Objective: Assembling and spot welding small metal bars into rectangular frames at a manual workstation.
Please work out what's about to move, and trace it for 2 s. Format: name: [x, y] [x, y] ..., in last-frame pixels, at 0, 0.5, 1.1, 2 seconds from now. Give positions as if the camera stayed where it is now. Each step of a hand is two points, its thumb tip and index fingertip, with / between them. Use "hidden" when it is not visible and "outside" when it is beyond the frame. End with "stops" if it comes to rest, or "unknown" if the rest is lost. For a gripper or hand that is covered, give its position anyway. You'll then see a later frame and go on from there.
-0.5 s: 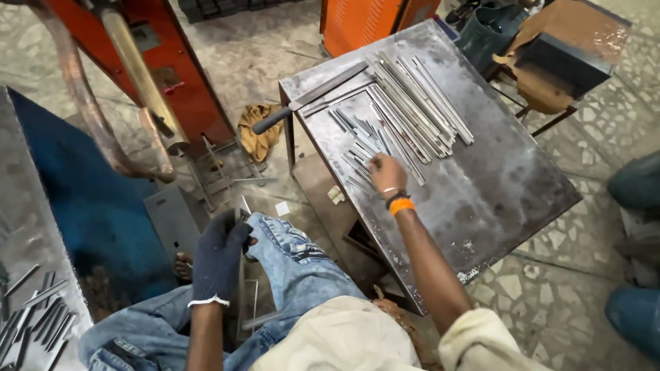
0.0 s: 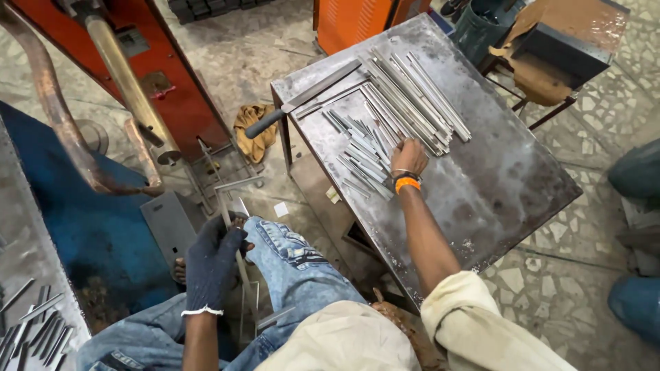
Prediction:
U-shaped partial metal frame: [240, 263] [243, 256] [108, 350] [160, 325]
long straight metal bar: [390, 130] [411, 132] [286, 217] [207, 277]
left hand: [237, 231]/[238, 219] [234, 224]/[237, 213] [59, 322]/[16, 303] [117, 272]/[91, 244]
right hand: [395, 149]/[400, 148] [410, 147]/[412, 149] [266, 205]/[274, 164] [173, 263]/[165, 211]

